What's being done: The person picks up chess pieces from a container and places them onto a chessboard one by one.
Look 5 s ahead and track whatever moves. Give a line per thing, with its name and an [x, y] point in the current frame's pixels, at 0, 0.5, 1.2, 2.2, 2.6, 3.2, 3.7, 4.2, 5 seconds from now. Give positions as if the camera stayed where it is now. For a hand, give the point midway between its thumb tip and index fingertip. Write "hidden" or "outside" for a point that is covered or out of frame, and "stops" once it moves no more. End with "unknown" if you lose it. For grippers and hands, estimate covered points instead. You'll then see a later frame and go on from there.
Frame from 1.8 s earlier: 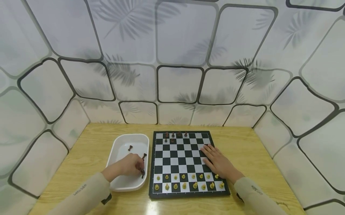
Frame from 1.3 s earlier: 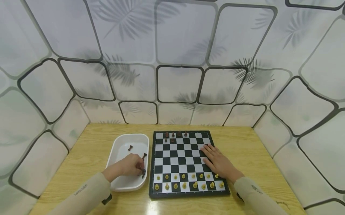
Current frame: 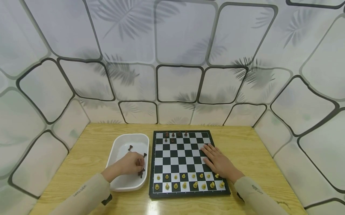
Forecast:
dark brown chess pawn: [141, 161] [138, 152] [144, 140] [156, 134] [156, 135] [159, 138] stops
left hand: [143, 168] [142, 154] [146, 140] [158, 135] [158, 135] [160, 137] [160, 139] [160, 140] [159, 137]

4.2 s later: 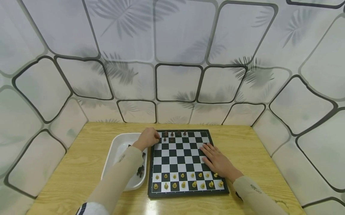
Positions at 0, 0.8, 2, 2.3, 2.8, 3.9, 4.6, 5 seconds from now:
dark brown chess pawn: [138, 172] [138, 172] [138, 172] [138, 172] [138, 172] [139, 173] [140, 171] [139, 165]
left hand: [159, 139] [158, 136] [143, 150] [141, 157] [141, 167] [143, 172] [142, 172] [142, 169]

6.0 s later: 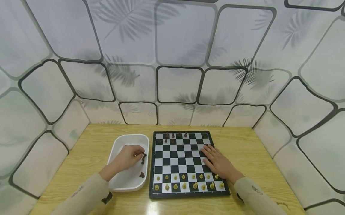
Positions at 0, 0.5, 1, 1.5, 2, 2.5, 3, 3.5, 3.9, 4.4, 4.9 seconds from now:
dark brown chess pawn: [141, 155] [146, 141] [161, 135] [171, 133] [177, 134] [177, 135] [179, 137] [180, 140] stops
left hand: [144, 153] [148, 141] [162, 136] [172, 135] [178, 135] [179, 136] [181, 138] [181, 140] [181, 140] [182, 136] [171, 130]

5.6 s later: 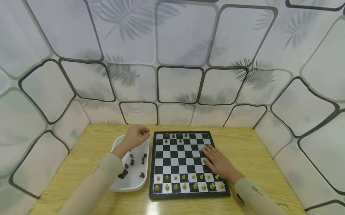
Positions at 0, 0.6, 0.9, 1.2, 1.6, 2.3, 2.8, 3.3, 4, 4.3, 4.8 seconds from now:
dark brown chess bishop: [144, 156] [144, 156] [144, 156] [144, 156] [144, 156] [145, 155] [145, 154] [144, 152] [141, 145] [140, 145] [143, 143]
left hand: [150, 133] [144, 142] [145, 147] [145, 150] [145, 153] [147, 157] [146, 157] [147, 154] [143, 148] [142, 148] [144, 143]

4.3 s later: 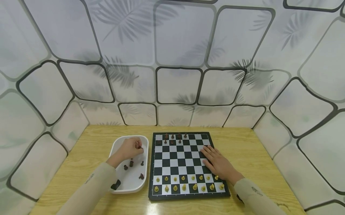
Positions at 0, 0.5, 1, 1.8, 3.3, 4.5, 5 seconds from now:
dark brown chess bishop: [140, 146] [142, 144] [143, 139] [157, 134] [183, 131] [192, 129] [194, 132]
left hand: [141, 149] [143, 144] [144, 139] [157, 136] [185, 132] [195, 129] [196, 132]

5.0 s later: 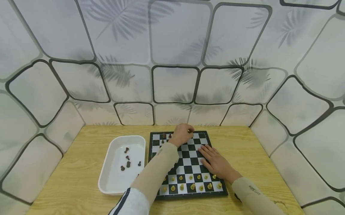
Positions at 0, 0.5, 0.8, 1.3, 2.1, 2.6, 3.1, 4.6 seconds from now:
left hand: [194, 131] [192, 133] [192, 135] [190, 135] [191, 135] [190, 129] [172, 124] [130, 159]

